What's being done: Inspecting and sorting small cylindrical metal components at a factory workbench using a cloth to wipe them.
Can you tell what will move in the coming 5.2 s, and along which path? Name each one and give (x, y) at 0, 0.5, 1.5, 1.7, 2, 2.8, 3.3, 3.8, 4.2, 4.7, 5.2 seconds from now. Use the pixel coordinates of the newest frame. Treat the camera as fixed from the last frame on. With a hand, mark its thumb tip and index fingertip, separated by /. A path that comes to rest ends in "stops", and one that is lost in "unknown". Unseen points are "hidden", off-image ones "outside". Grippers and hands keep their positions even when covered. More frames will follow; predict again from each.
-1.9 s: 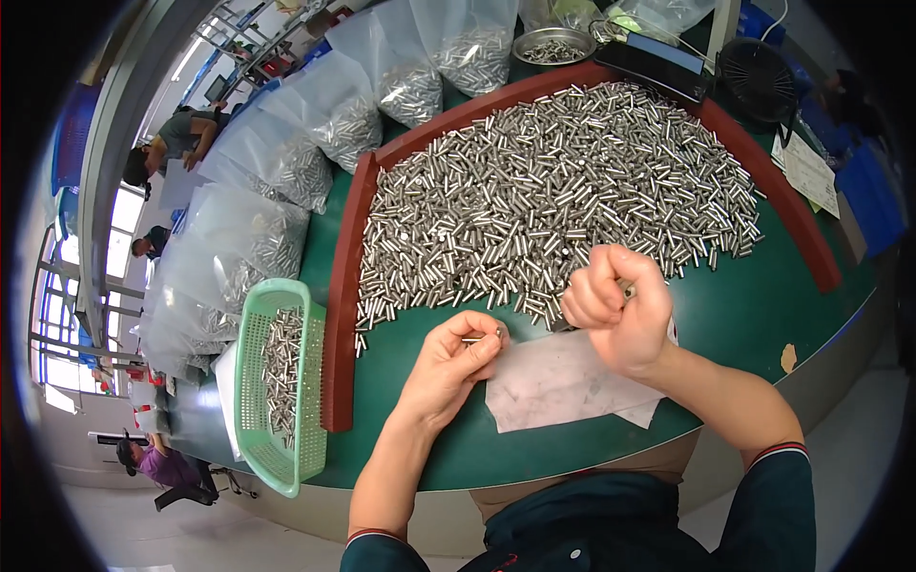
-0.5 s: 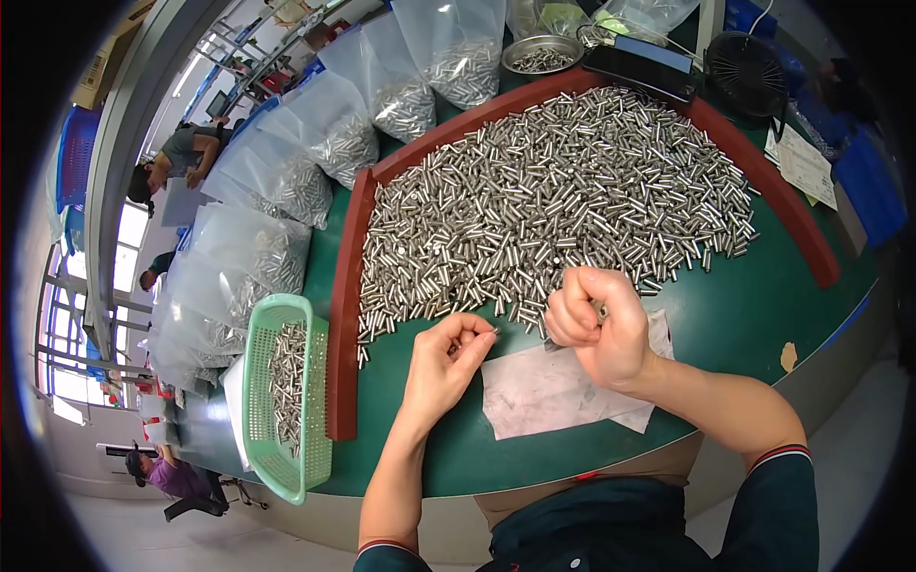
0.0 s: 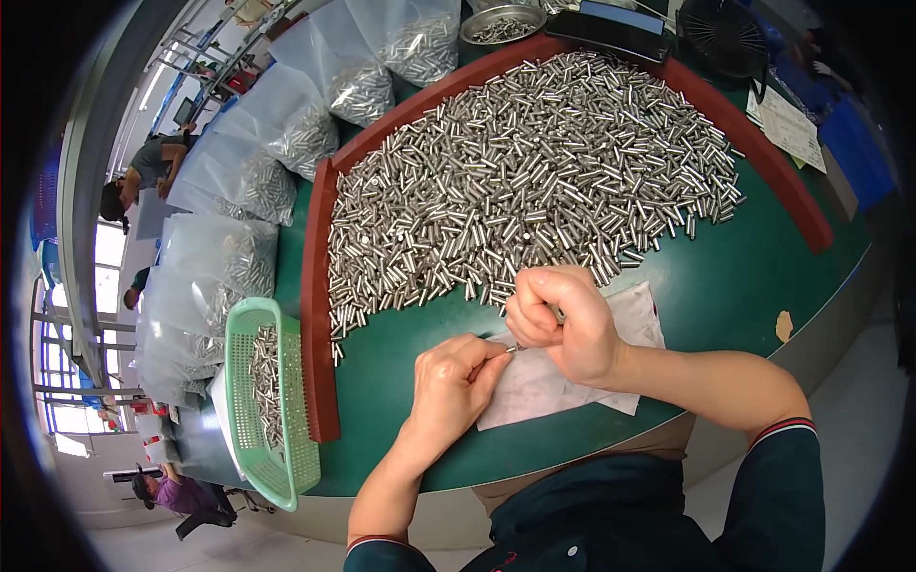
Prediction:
dark metal hand tool: (521, 347) (518, 349) (529, 326) (528, 330) (528, 329) (530, 331) (527, 339) (519, 357) (519, 359) hidden hidden
small steel pin: (511, 349) (511, 350) (464, 328) (452, 319) (418, 328) hidden hidden hidden hidden hidden hidden
small steel pin: hidden hidden hidden hidden hidden (477, 328) (507, 361) (507, 361) (509, 360) (508, 362) (491, 349)
left hand: (501, 359)/(495, 356) (501, 360)/(497, 357) (456, 331)/(462, 333) (441, 320)/(457, 315) (401, 301)/(417, 323) (470, 332)/(464, 329) (515, 367)/(487, 366) (500, 373)/(489, 369) (497, 370)/(491, 367) stops
right hand: (529, 278)/(555, 325) (526, 280)/(553, 329) (562, 238)/(583, 294) (556, 239)/(577, 293) (556, 238)/(577, 293) (551, 247)/(575, 300) (542, 258)/(567, 312) (519, 288)/(551, 333) (515, 292)/(547, 336) (509, 308)/(544, 348) (498, 320)/(532, 356)

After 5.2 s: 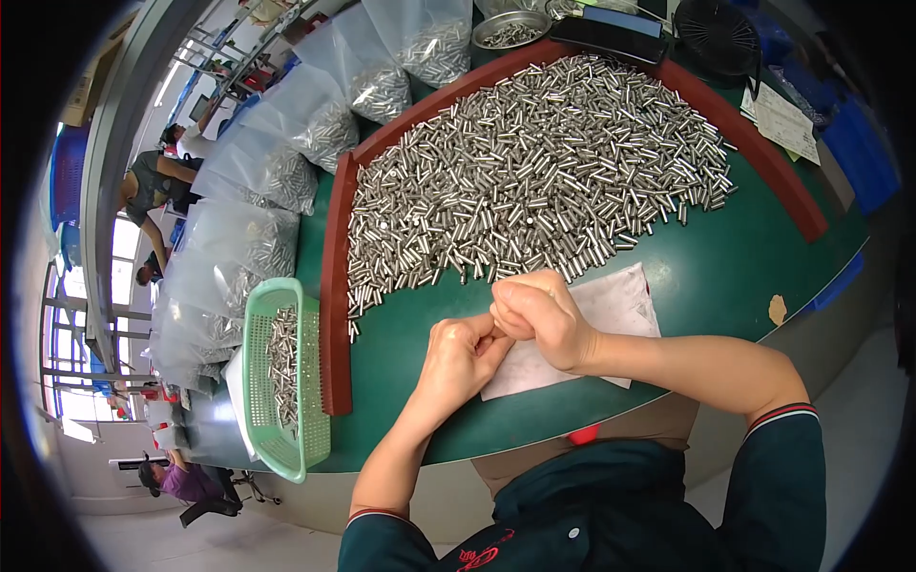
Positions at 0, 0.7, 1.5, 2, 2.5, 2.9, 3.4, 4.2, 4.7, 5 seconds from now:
dark metal hand tool: hidden (529, 308) (528, 309) (524, 319) (518, 323) (516, 322) (523, 307) (525, 309) (526, 310) (525, 322)
small steel pin: (497, 325) (473, 304) hidden hidden hidden hidden hidden hidden hidden hidden
small steel pin: hidden hidden hidden (511, 327) (513, 327) (512, 328) (473, 310) hidden hidden hidden
small steel pin: hidden hidden hidden hidden hidden hidden hidden hidden (500, 315) (516, 328)
left hand: (505, 339)/(497, 340) (464, 306)/(478, 297) (461, 275)/(451, 280) (501, 337)/(498, 332) (501, 339)/(497, 333) (502, 338)/(499, 335) (465, 318)/(465, 318) (405, 276)/(421, 311) (480, 317)/(479, 315) (502, 336)/(498, 335)
right hand: (500, 289)/(532, 324) (548, 222)/(571, 269) (549, 225)/(570, 272) (528, 252)/(555, 297) (525, 259)/(550, 304) (520, 268)/(544, 311) (550, 232)/(570, 282) unknown

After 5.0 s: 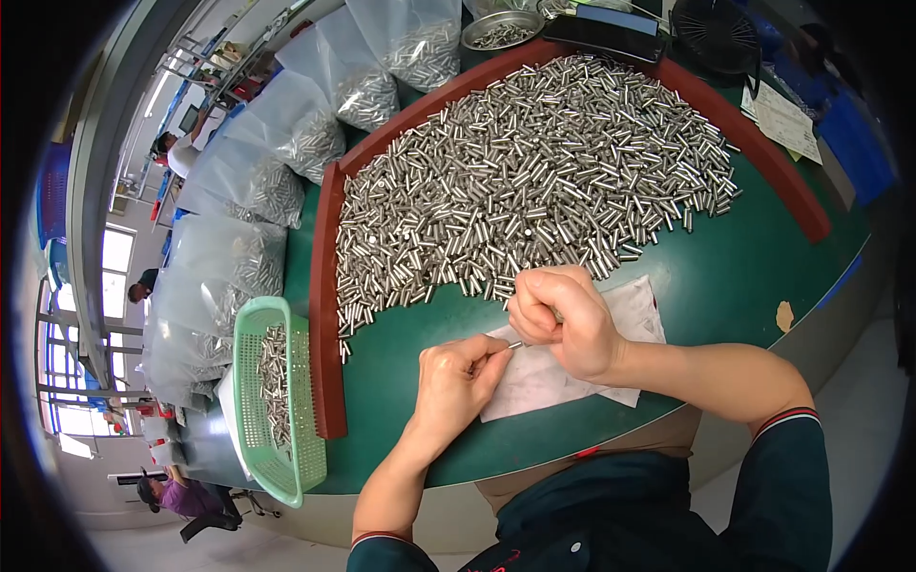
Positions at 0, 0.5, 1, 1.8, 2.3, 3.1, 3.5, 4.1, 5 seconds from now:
small steel pin: (515, 345) (515, 345) (513, 346) (466, 324) (465, 317) hidden hidden hidden hidden
left hand: (501, 353)/(497, 352) (500, 353)/(497, 351) (503, 356)/(499, 357) (453, 329)/(455, 332) (453, 318)/(473, 305) (236, 351)/(229, 342) (412, 300)/(408, 297) (433, 290)/(434, 271) (451, 304)/(450, 296)
right hand: (528, 279)/(554, 324) (526, 281)/(552, 326) (523, 293)/(551, 335) (548, 255)/(572, 306) unknown

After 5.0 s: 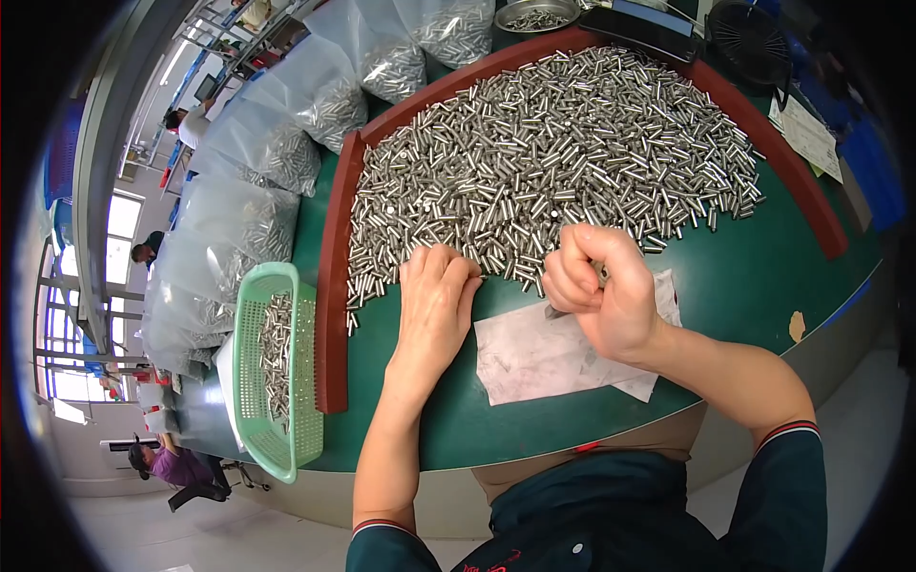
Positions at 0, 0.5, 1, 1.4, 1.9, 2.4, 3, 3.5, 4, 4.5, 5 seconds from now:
small steel pin: hidden (538, 322) (537, 321) (537, 321) (537, 321) (480, 287) hidden hidden hidden hidden hidden
small steel pin: hidden hidden hidden hidden hidden hidden hidden (463, 277) (516, 310) (480, 287) (472, 282)
left hand: (470, 282)/(470, 273) (523, 328)/(520, 323) (524, 329)/(520, 322) (527, 329)/(520, 325) (523, 324)/(517, 318) (466, 286)/(484, 280) (396, 263)/(420, 284) (459, 287)/(447, 289) (504, 317)/(498, 314) (468, 289)/(474, 286) (462, 279)/(480, 280)

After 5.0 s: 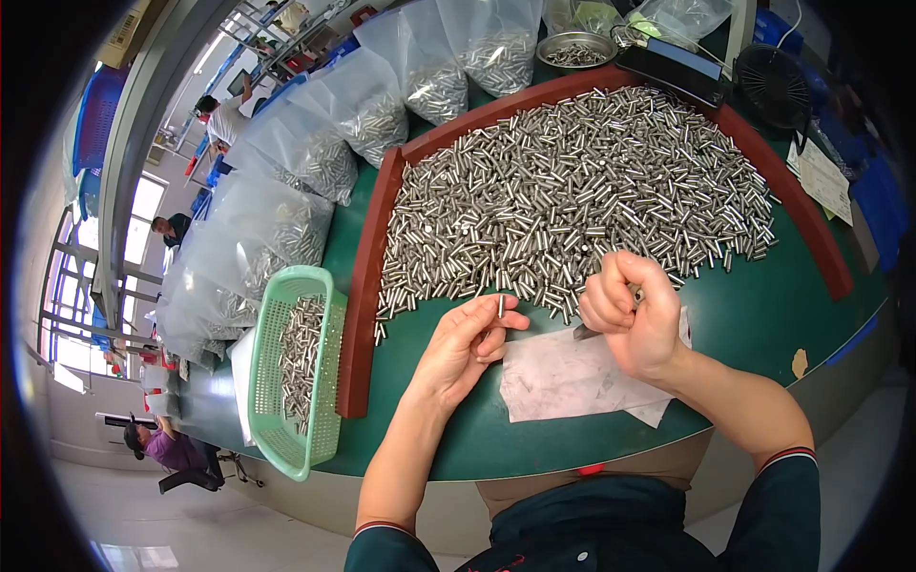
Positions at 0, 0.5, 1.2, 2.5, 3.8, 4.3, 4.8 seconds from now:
dark metal hand tool: (585, 332) (581, 335) (577, 340) (584, 336) (571, 350) (573, 343) (576, 336)
small steel pin: (501, 306) (480, 297) hidden hidden hidden hidden hidden
small steel pin: hidden hidden hidden (494, 304) (556, 353) (525, 330) (493, 306)
left hand: (492, 303)/(508, 305) (470, 293)/(490, 286) (485, 300)/(475, 302) (489, 314)/(494, 303) (544, 360)/(537, 357) (544, 357)/(539, 353) (485, 306)/(495, 297)
right hand: (617, 256)/(628, 308) (624, 255)/(636, 306) (625, 253)/(635, 306) (619, 259)/(630, 308) (588, 287)/(604, 336) (569, 312)/(593, 354) (614, 267)/(626, 317)

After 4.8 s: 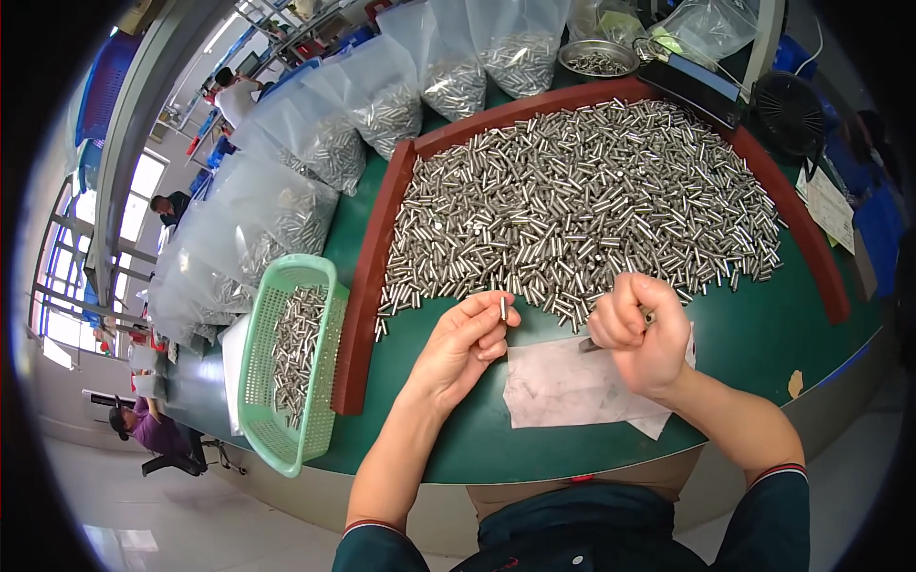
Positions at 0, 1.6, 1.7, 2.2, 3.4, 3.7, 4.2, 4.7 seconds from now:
small steel pin: hidden hidden hidden hidden (561, 363) (561, 364) (553, 361) (516, 321)
left hand: (496, 308)/(506, 300) (507, 313)/(521, 299) (507, 313)/(516, 300) (511, 316)/(508, 306) (550, 371)/(545, 365) (550, 373)/(545, 368) (552, 370)/(541, 369) (505, 313)/(520, 309)

